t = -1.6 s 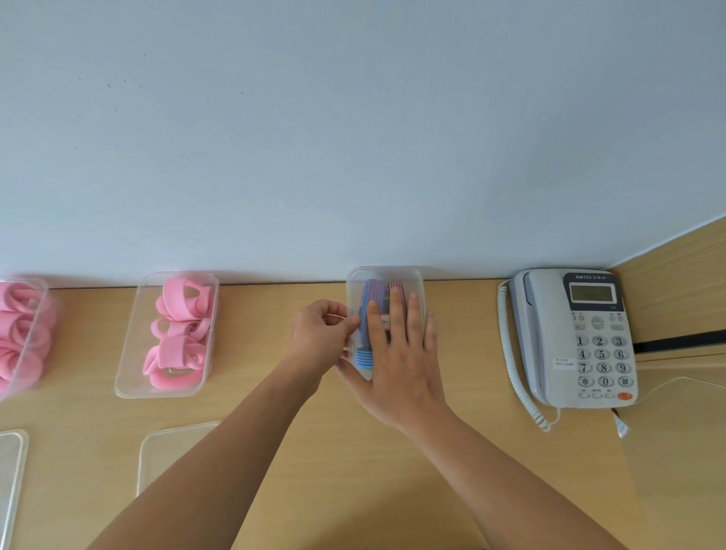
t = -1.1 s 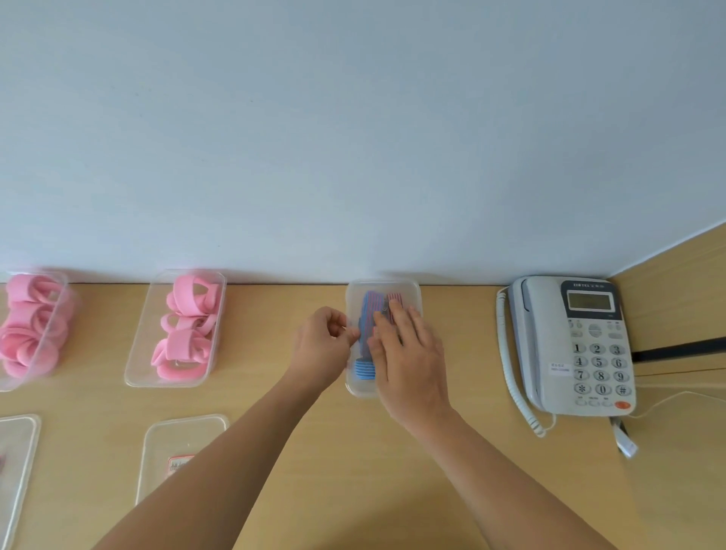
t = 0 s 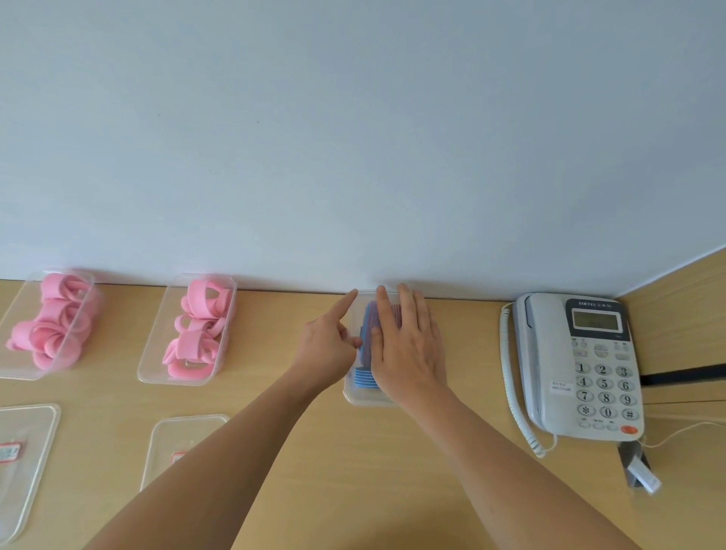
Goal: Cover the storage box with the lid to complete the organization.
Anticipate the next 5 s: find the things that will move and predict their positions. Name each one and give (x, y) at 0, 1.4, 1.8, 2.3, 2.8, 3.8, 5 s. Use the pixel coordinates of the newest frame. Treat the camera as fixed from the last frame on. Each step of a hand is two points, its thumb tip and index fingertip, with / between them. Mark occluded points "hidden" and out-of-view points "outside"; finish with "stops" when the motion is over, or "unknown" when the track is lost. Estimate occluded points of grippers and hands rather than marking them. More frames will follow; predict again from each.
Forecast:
clear plastic lid with label: (179, 463) (170, 481) (116, 463) (175, 327) (184, 327) (184, 330) (177, 363)
clear box of pink rings: (193, 331) (193, 331) (193, 331) (193, 331) (193, 331) (191, 333) (182, 368)
left hand: (350, 338)/(353, 287) (74, 478)/(75, 447) (69, 433)/(84, 399) (135, 319)/(148, 306) (165, 314)/(162, 313) (173, 320)/(187, 273) (169, 304)/(180, 306)
right hand: (379, 327)/(388, 292) (106, 516)/(171, 449) (58, 508)/(116, 443) (122, 340)/(179, 298) (132, 341)/(187, 293) (144, 325)/(207, 281) (209, 307)/(207, 305)

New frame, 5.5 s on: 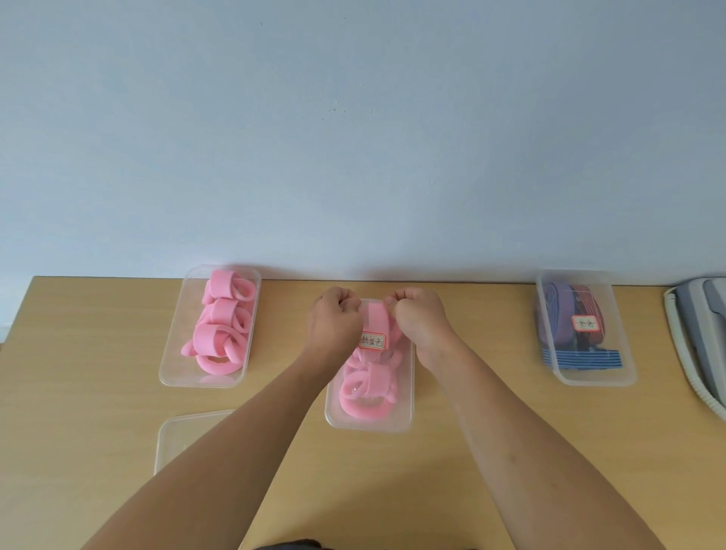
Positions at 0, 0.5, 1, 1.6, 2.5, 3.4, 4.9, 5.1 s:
clear plastic lid with label: (370, 362) (371, 363) (372, 362) (372, 323) stops
clear plastic lid with label: (187, 448) (187, 448) (187, 448) (187, 448) (212, 476) (235, 317) (242, 327) (242, 328)
clear box of pink rings: (370, 366) (371, 368) (373, 365) (371, 326) stops
left hand: (346, 301)/(357, 303) (356, 302)/(360, 304) (353, 300)/(356, 300) (333, 319)/(331, 310) (99, 422)/(106, 402) (160, 313)/(176, 317) (186, 325)/(193, 270) (186, 322)/(193, 270)
right hand: (391, 305)/(383, 306) (384, 306)/(388, 305) (331, 396)/(376, 339) (332, 363)/(374, 302) (127, 512)/(183, 455) (152, 331)/(200, 289) (194, 323)/(231, 286) (205, 308)/(240, 277)

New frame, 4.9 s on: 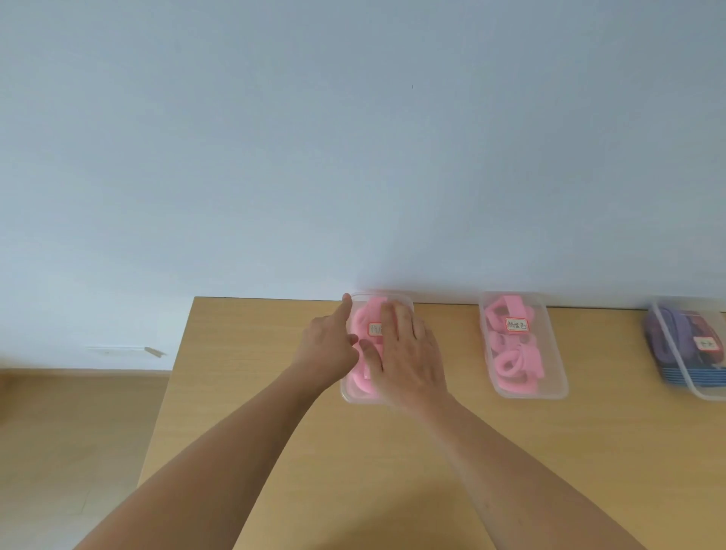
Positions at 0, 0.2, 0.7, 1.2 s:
right hand: (367, 338)/(386, 306) (372, 325)/(394, 298) (371, 325)/(381, 296) (345, 395)/(386, 338)

